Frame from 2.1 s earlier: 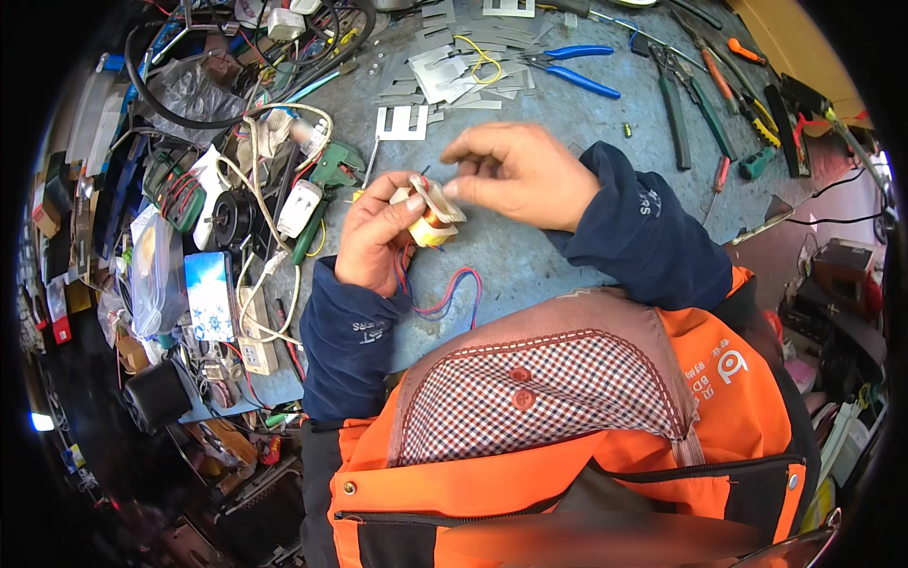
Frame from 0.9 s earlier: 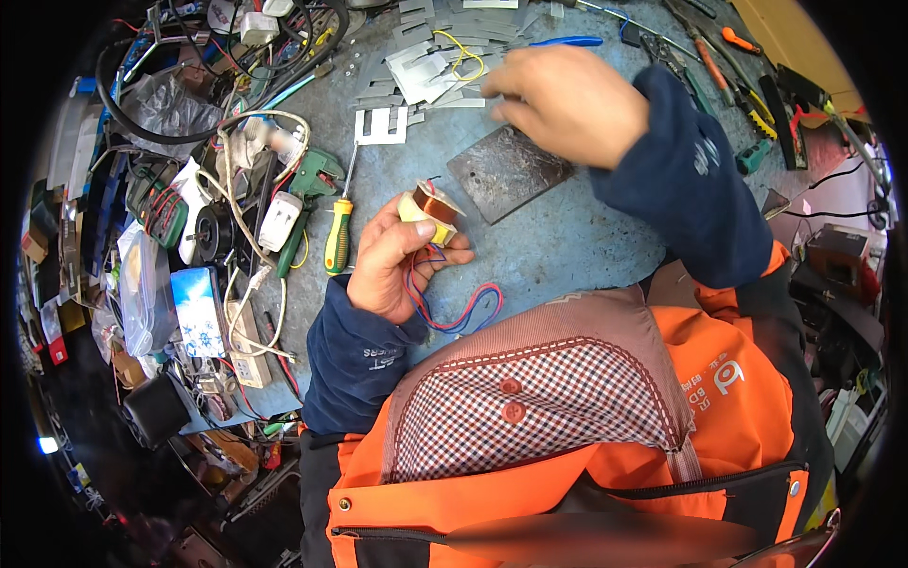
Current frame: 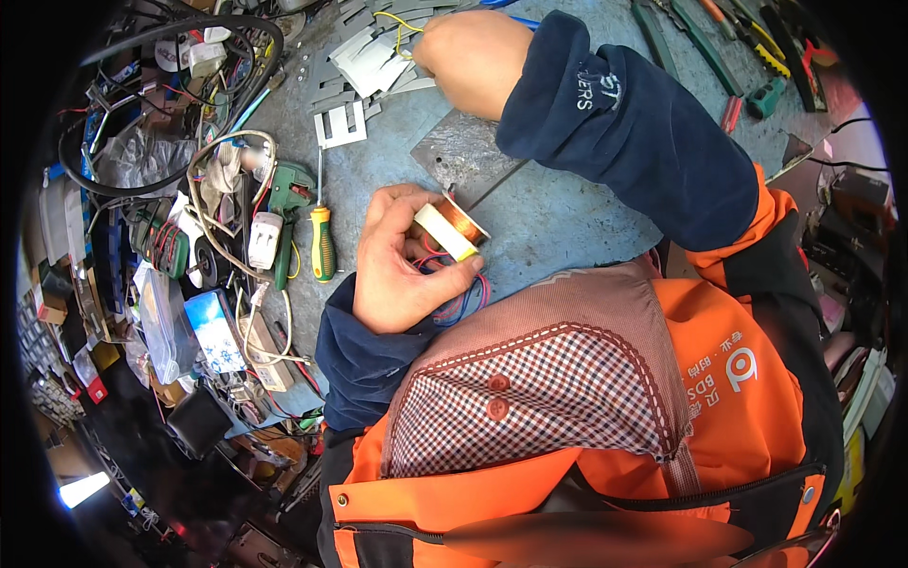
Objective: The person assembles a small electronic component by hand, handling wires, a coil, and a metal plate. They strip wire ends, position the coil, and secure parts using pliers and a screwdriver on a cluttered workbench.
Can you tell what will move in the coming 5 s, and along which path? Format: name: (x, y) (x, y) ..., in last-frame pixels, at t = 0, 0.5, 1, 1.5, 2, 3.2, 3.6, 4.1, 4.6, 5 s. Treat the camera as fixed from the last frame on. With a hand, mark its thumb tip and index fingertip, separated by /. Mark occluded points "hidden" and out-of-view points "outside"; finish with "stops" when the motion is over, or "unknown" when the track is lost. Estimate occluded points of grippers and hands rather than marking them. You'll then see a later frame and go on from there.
copper coil on cream bobbin with red and blue leads: (451, 227) (447, 227) (453, 229) (451, 226) (453, 225) (465, 215) (464, 216) (465, 213) (466, 209) (470, 207)
dark rectangular metal plate with holes: (470, 153) (470, 153) (470, 153) (470, 153) (470, 153) (478, 131) (492, 117) stops
thin grey metal strip: hidden (430, 62) (499, 139) (483, 171) (475, 175) (497, 144) (476, 162) (490, 150) stops
left hand: (472, 260)/(444, 200) (468, 265)/(444, 197) (474, 263)/(452, 201) (474, 263)/(453, 200) (475, 264)/(454, 200) (489, 247)/(458, 188) (486, 250)/(458, 185) (490, 248)/(462, 184) (491, 247)/(466, 179) (493, 245)/(467, 178)
right hand: (440, 71)/(437, 65) (443, 67)/(426, 63) (496, 148)/(489, 141) (481, 177)/(479, 165) (480, 173)/(478, 162) (500, 149)/(494, 138) (479, 165)/(473, 155) (486, 149)/(478, 138) (488, 154)/(483, 148) (486, 152)/(483, 141)

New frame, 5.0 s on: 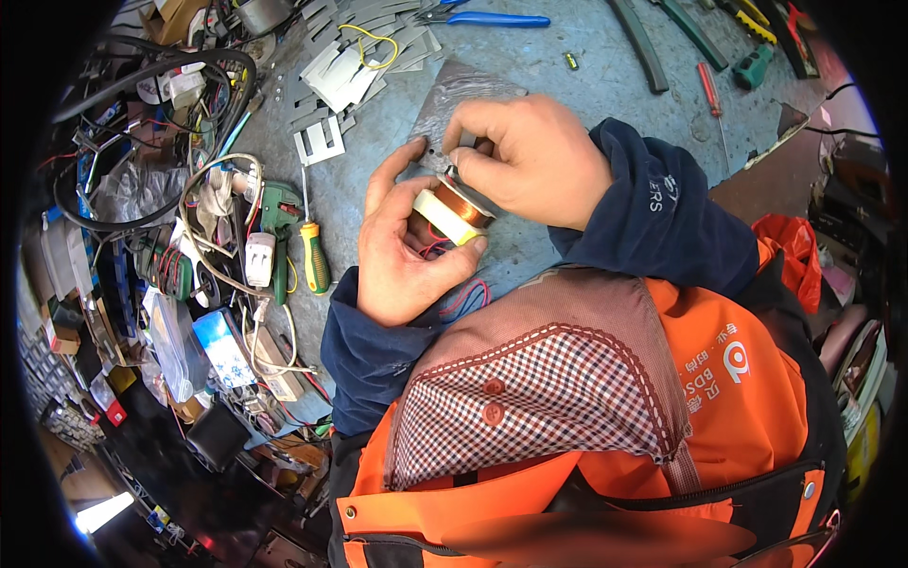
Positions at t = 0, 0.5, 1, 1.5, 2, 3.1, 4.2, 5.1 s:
copper coil on cream bobbin with red and blue leads: (453, 210) (454, 209) (454, 209) (454, 210) (454, 210) (438, 218) (473, 358) (479, 348)
dark rectangular metal plate with holes: (463, 116) (463, 116) (463, 116) (463, 116) (463, 116) (458, 126) (433, 324) (426, 324)
thin grey metal strip: (463, 153) (461, 154) (461, 154) (476, 135) (472, 145) (477, 109) (414, 302) (438, 327)
right hand: (461, 154)/(458, 143) (464, 156)/(458, 141) (460, 156)/(455, 144) (468, 143)/(462, 133) (465, 149)/(460, 140) (473, 106)/(462, 103) (412, 315)/(385, 301) (439, 340)/(434, 326)

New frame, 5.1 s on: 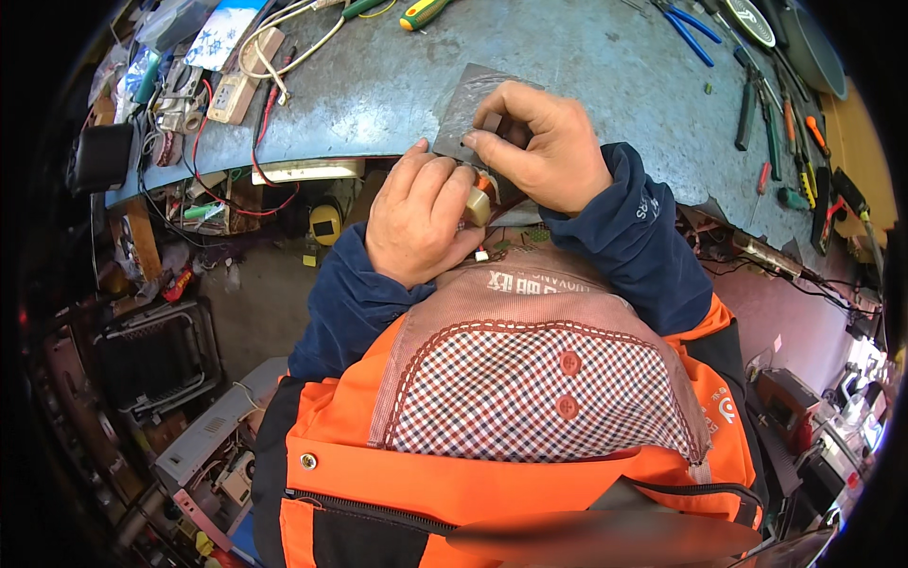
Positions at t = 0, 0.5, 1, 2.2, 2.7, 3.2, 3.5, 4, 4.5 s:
thin grey metal strip: (487, 128) (483, 125) (494, 120) (491, 110) (494, 107) (486, 112) (501, 102) (487, 111) (492, 102)
left hand: (471, 225)/(475, 169) (471, 225)/(478, 172) (473, 228)/(477, 170) (487, 226)/(470, 166) (484, 227)/(470, 168) stops
right hand: (472, 141)/(481, 125) (472, 136)/(477, 117) (476, 140)/(480, 119) (475, 126)/(479, 99) (478, 124)/(481, 95) (479, 121)/(472, 88) (482, 116)/(482, 85) (473, 128)/(472, 95) (472, 119)/(480, 88)

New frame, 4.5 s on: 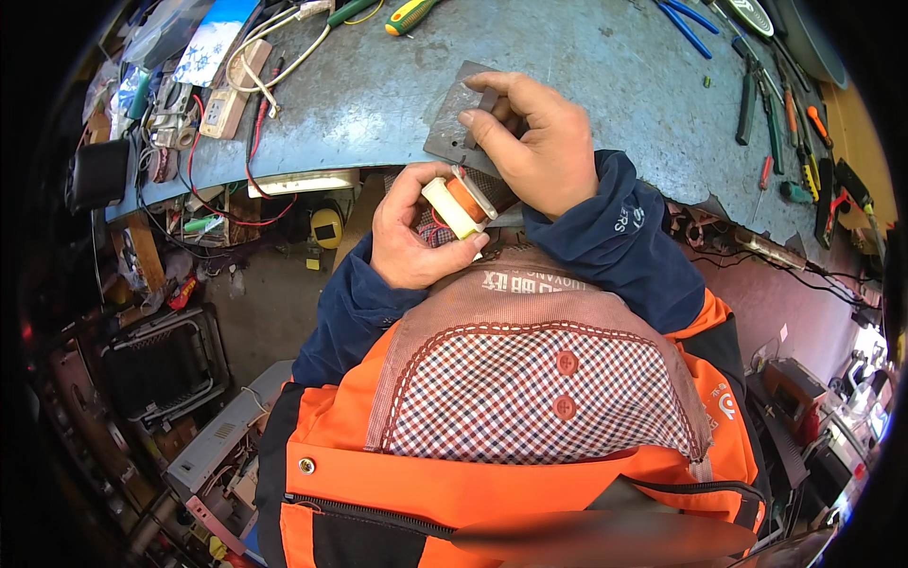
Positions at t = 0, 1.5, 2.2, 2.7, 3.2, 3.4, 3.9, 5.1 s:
copper coil on cream bobbin with red and blue leads: (458, 202) (433, 206) (432, 193) (445, 195) (445, 198) (448, 200) (456, 199) (437, 196)
thin grey metal strip: (484, 106) hidden (506, 117) (487, 121) (482, 120) (490, 115) (481, 125) (493, 118)
left hand: (481, 240)/(454, 174) (412, 224)/(447, 182) (461, 209)/(440, 171) (479, 215)/(441, 172) (481, 219)/(440, 175) (484, 222)/(440, 176) (478, 225)/(439, 170) (403, 189)/(456, 190)
right hand: (464, 125)/(471, 93) (474, 228)/(471, 199) (493, 133)/(484, 96) (474, 139)/(470, 100) (472, 135)/(465, 93) (476, 135)/(469, 91) (473, 143)/(464, 100) (480, 140)/(471, 97)

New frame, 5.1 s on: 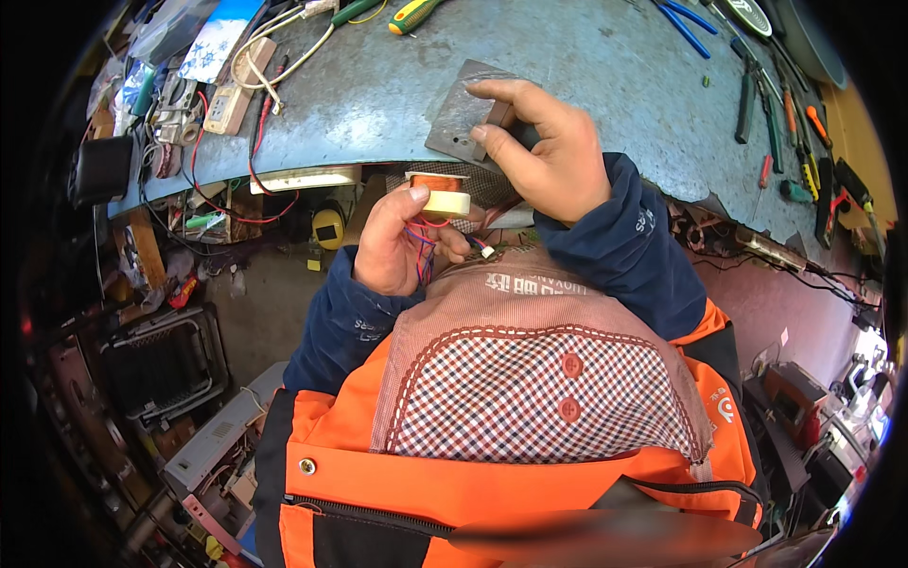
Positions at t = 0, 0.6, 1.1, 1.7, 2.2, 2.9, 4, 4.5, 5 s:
copper coil on cream bobbin with red and blue leads: (438, 193) (450, 189) (450, 189) (451, 189) (447, 192) (458, 195) (439, 193) stops
thin grey metal strip: (495, 115) (493, 122) (490, 125) (505, 113) (508, 113) (493, 124) (514, 107) (502, 123) (497, 125)
left hand: (405, 186)/(458, 188) (419, 172)/(474, 182) (412, 172)/(469, 179) (415, 175)/(471, 182) (441, 193)/(462, 184) (483, 219)/(441, 168) (450, 200)/(446, 172) (405, 168)/(470, 179) (403, 165)/(473, 178)
right hand: (482, 137)/(473, 94) (482, 140)/(472, 100) (485, 140)/(470, 102) (491, 134)/(482, 91) (495, 129)/(489, 83) (486, 139)/(474, 99) (494, 126)/(496, 81) (489, 142)/(480, 100) (489, 139)/(479, 100)

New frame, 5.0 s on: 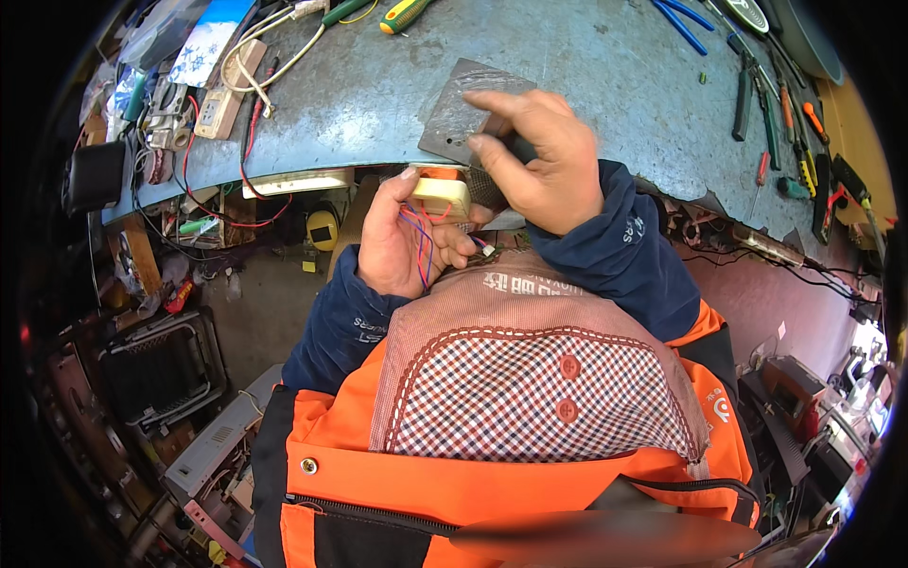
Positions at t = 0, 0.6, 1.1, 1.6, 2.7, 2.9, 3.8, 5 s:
copper coil on cream bobbin with red and blue leads: (438, 190) (439, 191) (426, 197) (446, 196) (459, 199) (460, 199) (461, 204) (600, 17)
thin grey metal strip: (491, 125) (506, 113) (507, 112) (507, 110) (501, 119) (492, 124) (532, 104) (640, 78)
left hand: (397, 167)/(467, 178) (401, 168)/(465, 178) (456, 213)/(425, 175) (477, 218)/(431, 172) (448, 204)/(469, 181) (453, 204)/(472, 183) (443, 211)/(462, 183) (591, 36)/outside
right hand: (484, 139)/(473, 99) (487, 134)/(484, 89) (490, 128)/(489, 84) (488, 129)/(490, 85) (485, 136)/(482, 93) (484, 137)/(474, 98) (512, 116)/(519, 71) outside

